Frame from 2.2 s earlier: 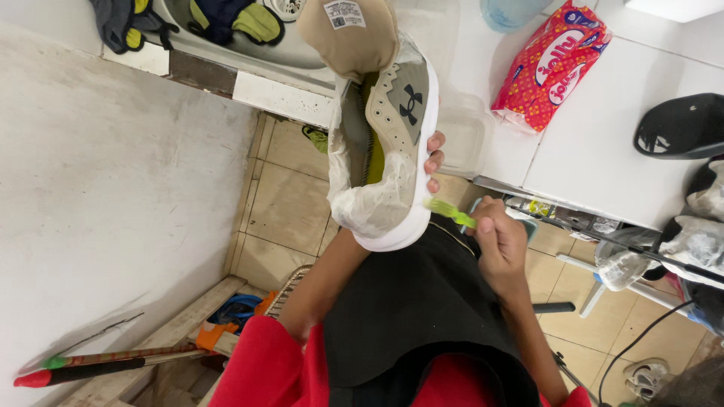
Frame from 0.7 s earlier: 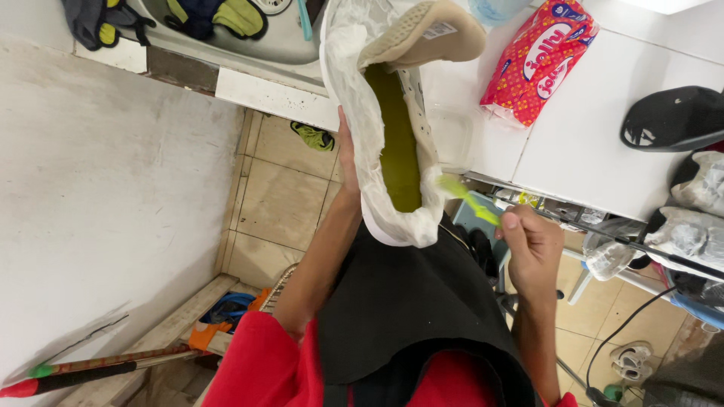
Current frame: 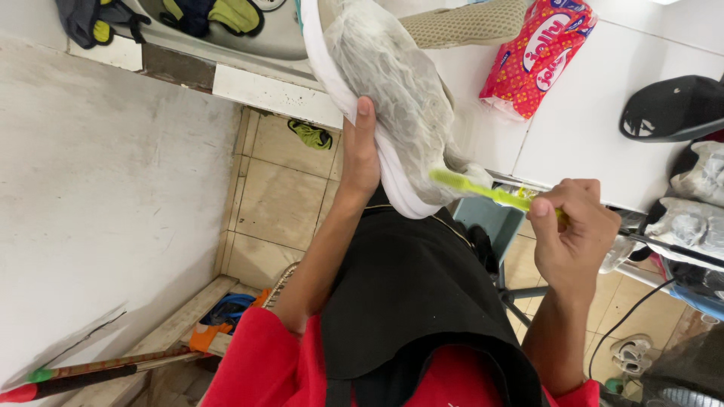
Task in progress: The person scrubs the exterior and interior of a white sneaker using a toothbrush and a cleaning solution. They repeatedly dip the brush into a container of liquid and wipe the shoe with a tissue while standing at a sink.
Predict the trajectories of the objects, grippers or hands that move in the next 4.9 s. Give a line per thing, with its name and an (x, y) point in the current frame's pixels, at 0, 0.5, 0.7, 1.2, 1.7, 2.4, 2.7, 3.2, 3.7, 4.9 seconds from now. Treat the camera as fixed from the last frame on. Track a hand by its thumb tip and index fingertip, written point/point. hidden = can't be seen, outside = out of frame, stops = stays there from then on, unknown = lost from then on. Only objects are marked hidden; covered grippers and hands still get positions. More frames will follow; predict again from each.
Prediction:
beige sneaker with white sole: (390, 102) (388, 115) (398, 122) (406, 140) (406, 147) (557, 264) (596, 235) (610, 176) (593, 159) (593, 159)
lime green toothbrush: (498, 196) (484, 220) (514, 247) (467, 205) (486, 152) (474, 147) stops
left hand: (364, 106)/(366, 74) (339, 106)/(379, 81) (365, 99)/(400, 76) (434, 119)/(493, 120) (411, 164)/(459, 196) (506, 190)/(520, 245) (524, 151)/(524, 173) (579, 103)/(533, 124) (565, 126)/(530, 107) (503, 48)/(511, 28)
right hand: (531, 197)/(532, 220) (518, 222)/(515, 230) (519, 226)/(497, 229) (495, 209)/(477, 229) (487, 164)/(494, 162) (686, 308)/(668, 253) (668, 312)/(654, 257) (671, 234)/(645, 202) (674, 227)/(663, 214) (534, 65)/(547, 51)

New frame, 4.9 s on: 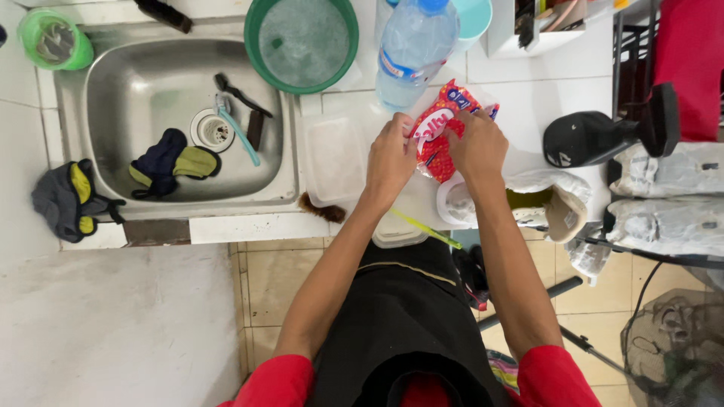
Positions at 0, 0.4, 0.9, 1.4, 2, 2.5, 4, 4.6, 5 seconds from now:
white tissue sheet: hidden hidden (475, 123) (468, 265) (495, 297) (529, 311) (638, 325) (613, 304) (646, 321)
left hand: (413, 141)/(414, 125) (412, 137)/(416, 128) (484, 183)/(474, 121) (471, 296)/(475, 286) (478, 309)/(467, 296) (533, 331)/(518, 319) (619, 347)/(610, 333) (585, 317)/(573, 292) (591, 295)/(627, 296)
right hand: (448, 135)/(455, 122) (425, 153)/(423, 145) (490, 133)/(489, 131) (535, 325)/(526, 207) (523, 312)/(535, 284) (548, 327)/(549, 309) (652, 359)/(660, 308) (644, 299)/(637, 294) (645, 403)/(644, 335)

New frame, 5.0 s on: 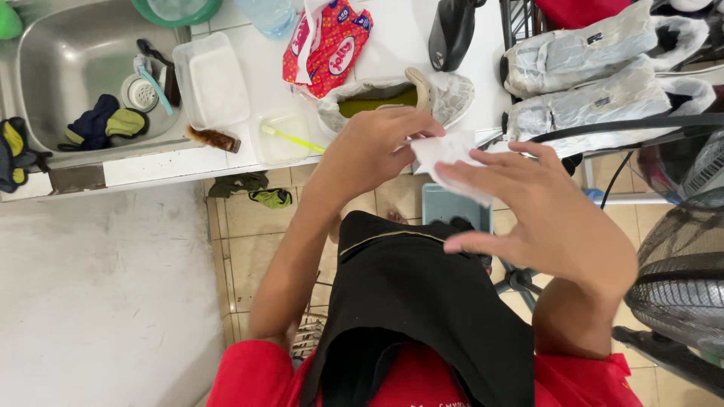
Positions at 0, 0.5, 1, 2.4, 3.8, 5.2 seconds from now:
white tissue sheet: (452, 162) (383, 178) (378, 210) (417, 163) (405, 177) (397, 130)
left hand: (409, 152)/(437, 142) (385, 165)/(396, 143) (362, 202)/(359, 172) (385, 168)/(384, 152) (374, 178)/(375, 162) (371, 120)/(365, 112)
right hand: (455, 250)/(443, 173) (437, 165)/(434, 151) (412, 196)/(411, 189) (446, 166)/(458, 161) (442, 176)/(442, 177) (433, 136)/(434, 138)

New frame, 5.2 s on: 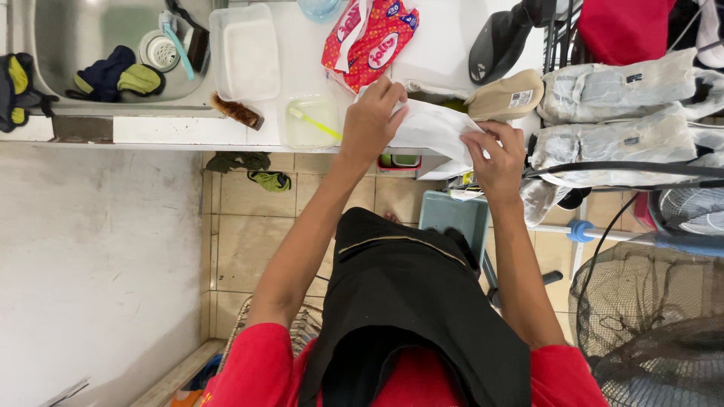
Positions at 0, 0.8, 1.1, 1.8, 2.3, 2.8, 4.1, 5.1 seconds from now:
beige sneaker with white sole: (447, 111) (447, 111) (453, 115) (460, 109) (463, 104) (462, 90) (130, 109) outside
lime green toothbrush: (318, 125) (318, 125) (318, 125) (318, 125) (318, 125) (318, 125) (327, 124) (187, 113)
white tissue sheet: (432, 127) (445, 130) (446, 132) (452, 131) (437, 126) (444, 121) (221, 131) (208, 97)
left hand: (408, 113)/(405, 102) (417, 142)/(421, 111) (420, 148)/(417, 112) (431, 145)/(442, 101) (392, 146)/(372, 70) (384, 137)/(370, 66) (197, 173)/(159, 151) (179, 143)/(120, 116)
right hand: (465, 139)/(467, 141) (471, 145)/(475, 138) (474, 142)/(487, 136) (468, 154)/(494, 125) (470, 151)/(498, 130) (481, 152)/(522, 116) (355, 140)/(353, 136) (264, 133)/(266, 130)

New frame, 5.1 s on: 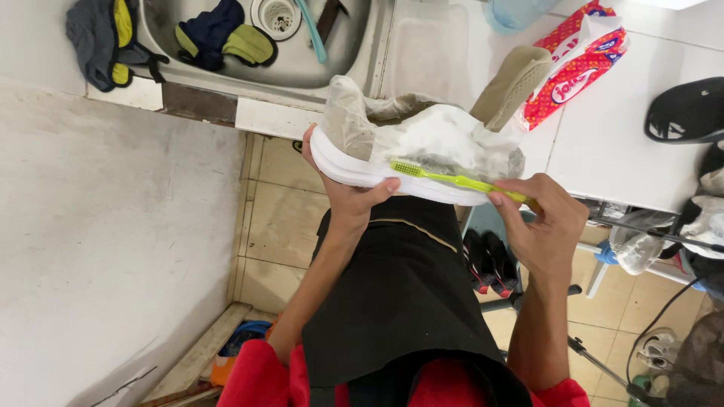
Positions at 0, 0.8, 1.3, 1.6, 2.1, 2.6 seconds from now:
beige sneaker with white sole: (416, 149) (414, 156) (404, 161) (397, 170) (394, 177) (392, 163)
lime green toothbrush: (464, 182) (446, 193) (522, 201) (526, 204) (510, 216) (509, 172)
white tissue sheet: (439, 141) (438, 149) (432, 159) (422, 168) (421, 177) (414, 161)
left hand: (395, 187)/(316, 135) (396, 197)/(314, 145) (383, 199)/(310, 140) (379, 209)/(299, 165) (373, 216)/(292, 168) (377, 205)/(314, 145)
right hand: (496, 195)/(502, 193) (492, 198)/(496, 194) (512, 192)/(515, 191) (550, 222)/(550, 218) (526, 225)/(526, 224) (510, 179)/(517, 183)

